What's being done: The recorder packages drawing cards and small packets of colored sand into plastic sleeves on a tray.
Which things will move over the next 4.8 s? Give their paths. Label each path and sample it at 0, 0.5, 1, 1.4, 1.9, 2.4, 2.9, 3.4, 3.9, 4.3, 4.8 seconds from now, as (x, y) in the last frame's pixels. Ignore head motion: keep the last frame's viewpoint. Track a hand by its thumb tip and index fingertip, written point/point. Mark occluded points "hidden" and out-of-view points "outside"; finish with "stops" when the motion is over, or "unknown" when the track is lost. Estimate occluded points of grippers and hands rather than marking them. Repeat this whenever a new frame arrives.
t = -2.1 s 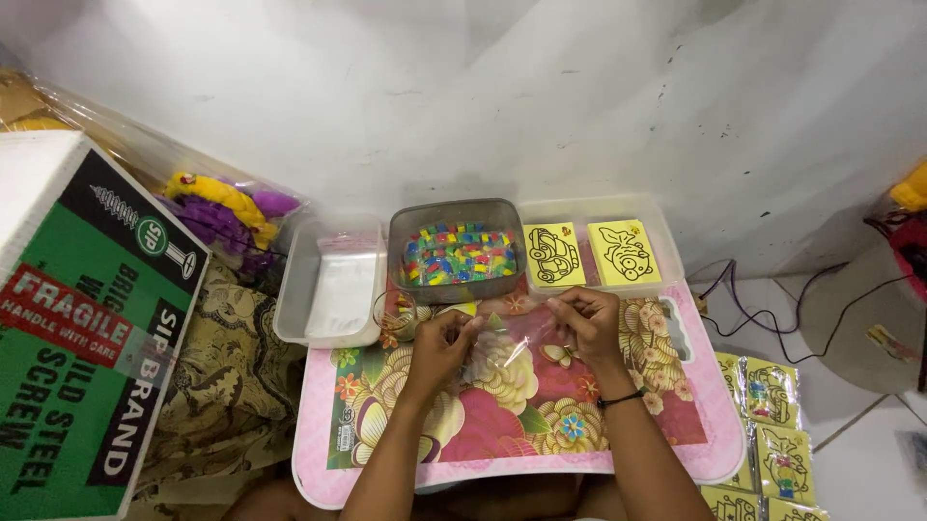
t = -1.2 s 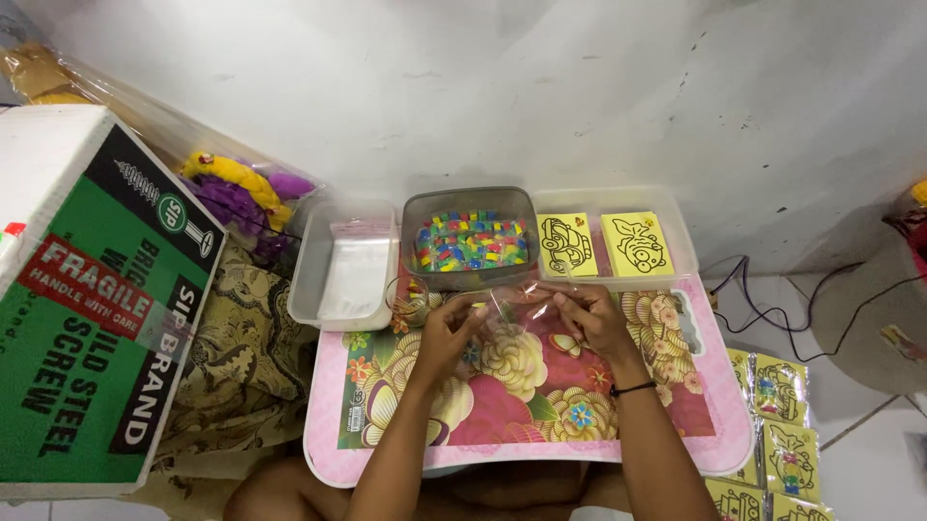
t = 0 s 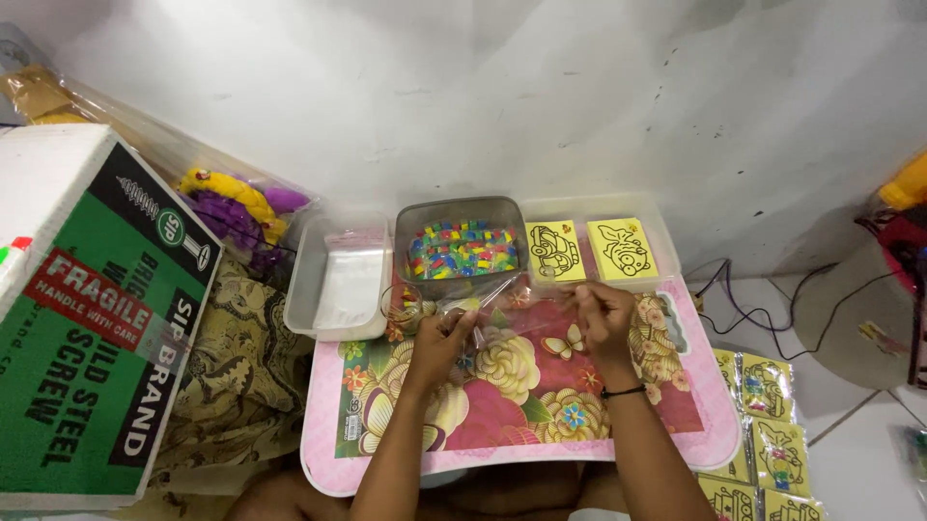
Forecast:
yellow fish drawing card: (621, 249) (621, 249) (621, 249) (621, 249) (621, 249) (604, 245) (623, 250) (590, 282) (553, 326) (567, 333) (588, 314)
right hand: (581, 287)/(568, 301) (638, 227)/(643, 226) (584, 251)/(600, 247) (592, 245)/(593, 247) (590, 247)/(593, 245) (602, 253)/(612, 244) (625, 226)/(615, 220) (624, 275)/(601, 268) (576, 310)/(571, 296) (590, 311)/(585, 305) (611, 299)/(607, 293)

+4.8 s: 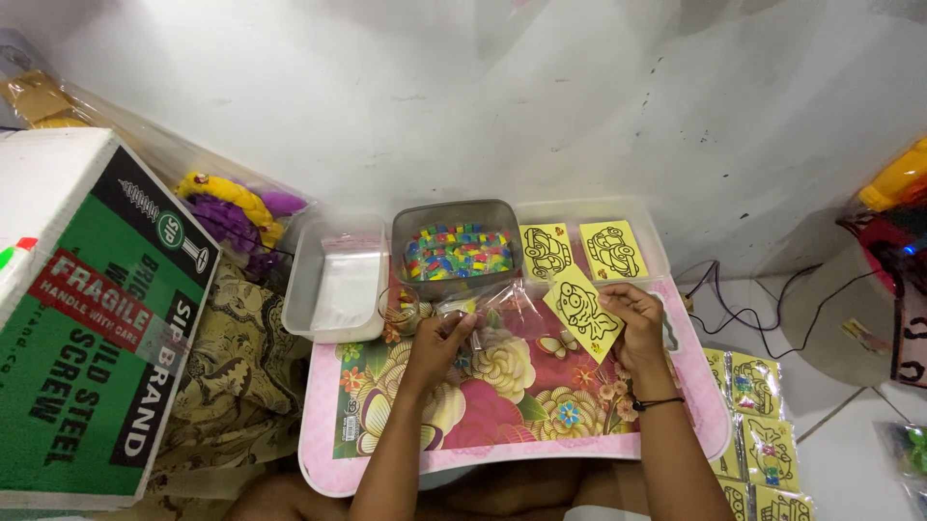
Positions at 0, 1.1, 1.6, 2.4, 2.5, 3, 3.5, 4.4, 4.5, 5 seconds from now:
clear plastic sleeve: (501, 313) (507, 323) (515, 324) (518, 330) (517, 330) (516, 326) stops
yellow fish drawing card: (584, 311) (561, 331) (534, 324) (532, 329) (531, 329) (522, 324) (514, 320) (504, 323) (502, 323) (498, 327)
left hand: (473, 318)/(482, 323) (478, 324)/(483, 328) (476, 323)/(483, 324) (483, 335)/(492, 333) stops
right hand: (605, 298)/(601, 293) (578, 311)/(575, 299) (570, 327)/(562, 303) (564, 321)/(564, 312) (564, 321)/(565, 314) (569, 319)/(563, 303) (567, 322)/(559, 304) (564, 325)/(549, 312) (562, 326)/(549, 312) (558, 333)/(542, 320)

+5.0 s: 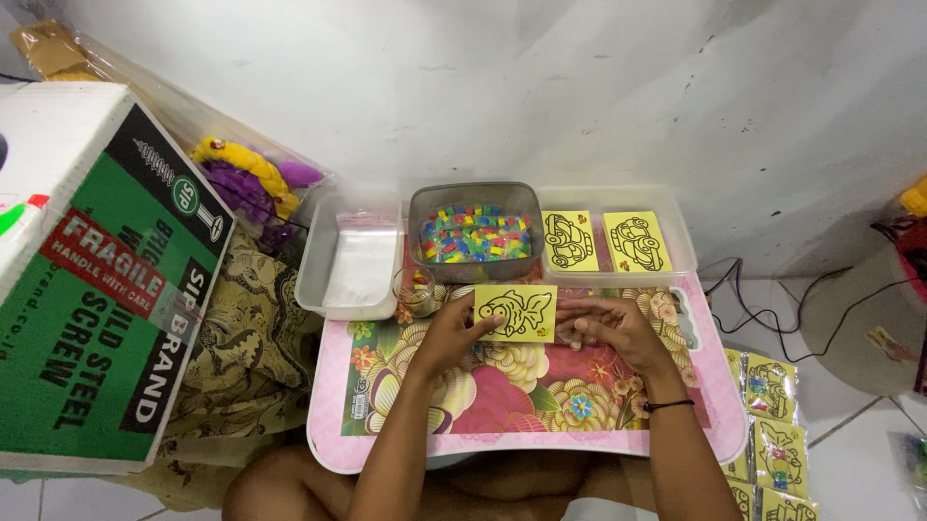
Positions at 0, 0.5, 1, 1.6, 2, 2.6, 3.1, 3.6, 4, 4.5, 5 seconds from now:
left hand: (503, 320)/(502, 303) (499, 311)/(500, 298) (500, 315)/(500, 300) (502, 320)/(501, 313) (499, 312)/(500, 305) (495, 307)/(498, 295) (488, 301)/(493, 291) (492, 307)/(497, 297) stops
right hand: (578, 323)/(562, 308) (583, 307)/(569, 306) (571, 317)/(561, 300) (561, 315)/(562, 305) (559, 314)/(561, 314) (568, 313)/(561, 310) (590, 294)/(570, 308) (584, 312)/(557, 315) (584, 310)/(581, 332) (583, 310)/(567, 312) (581, 314)/(560, 300)

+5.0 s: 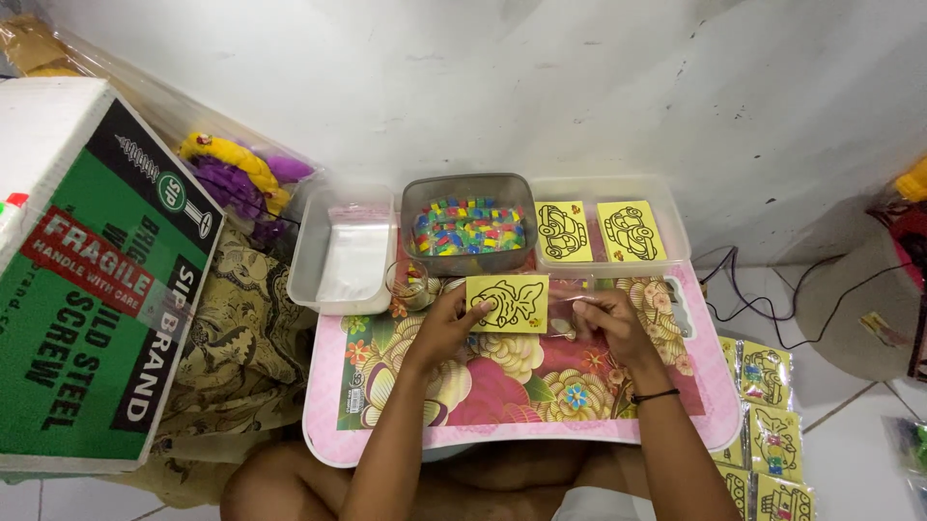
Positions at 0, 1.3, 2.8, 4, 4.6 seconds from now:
yellow fish drawing card: (507, 304) (502, 299) (526, 290) (517, 293) (518, 294)
left hand: (491, 303)/(496, 293) (486, 300)/(491, 288) (483, 309)/(480, 309) (483, 301)/(480, 287) (486, 299)/(480, 288)
right hand: (579, 309)/(558, 296) (609, 289)/(606, 302) (402, 272)/(411, 269) (402, 291)/(392, 285) (397, 281)/(396, 276)

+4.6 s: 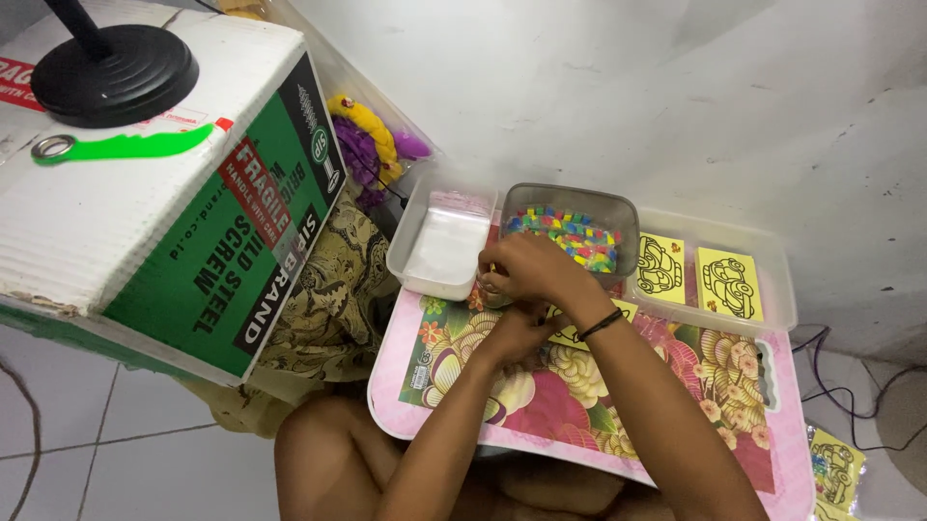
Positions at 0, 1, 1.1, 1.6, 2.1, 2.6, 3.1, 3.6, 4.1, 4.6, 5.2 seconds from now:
yellow fish drawing card: (600, 323) (580, 320) stops
right hand: (491, 280)/(490, 274) (689, 334)/(695, 339) (682, 337)/(688, 340) (682, 341)/(690, 339) (677, 347)/(684, 345) (690, 343)/(695, 344) (691, 342)/(697, 342) (694, 340)/(700, 339) (696, 340)/(701, 342) (697, 341)/(705, 343) (678, 345)/(687, 346)

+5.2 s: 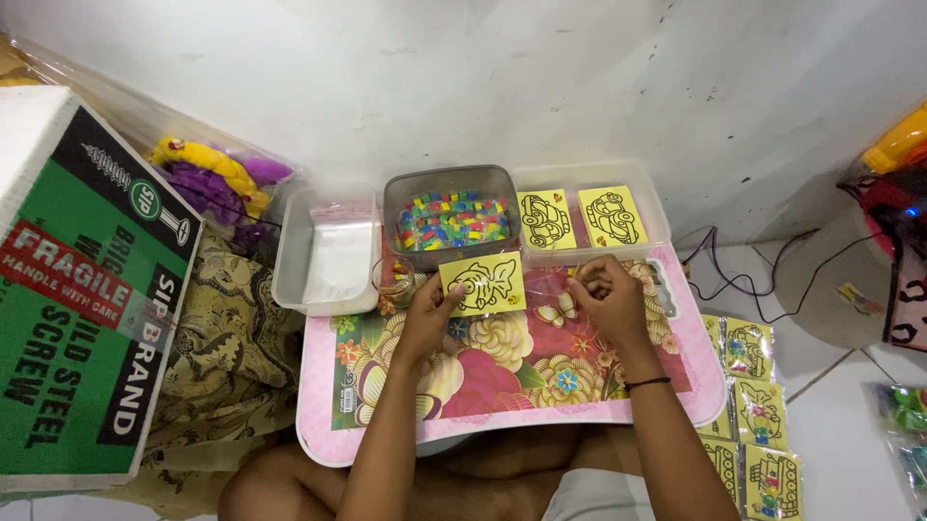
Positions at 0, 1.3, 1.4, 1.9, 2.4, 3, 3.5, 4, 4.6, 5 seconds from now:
left hand: (463, 285)/(468, 270) (465, 284)/(470, 271) (464, 284)/(470, 270) (465, 284)/(470, 271) (463, 285)/(469, 273) (466, 291)/(471, 273) (464, 294)/(470, 278) (471, 303)/(468, 281) (468, 298)/(465, 276) (466, 297)/(464, 277)
right hand: (570, 281)/(578, 279) (590, 267)/(594, 265) (589, 268)/(593, 265) (585, 270)/(590, 268) (574, 274)/(586, 261) (566, 282)/(564, 274) (529, 297)/(528, 287) (508, 295)/(509, 292) (528, 281)/(513, 286) (530, 277)/(511, 292)

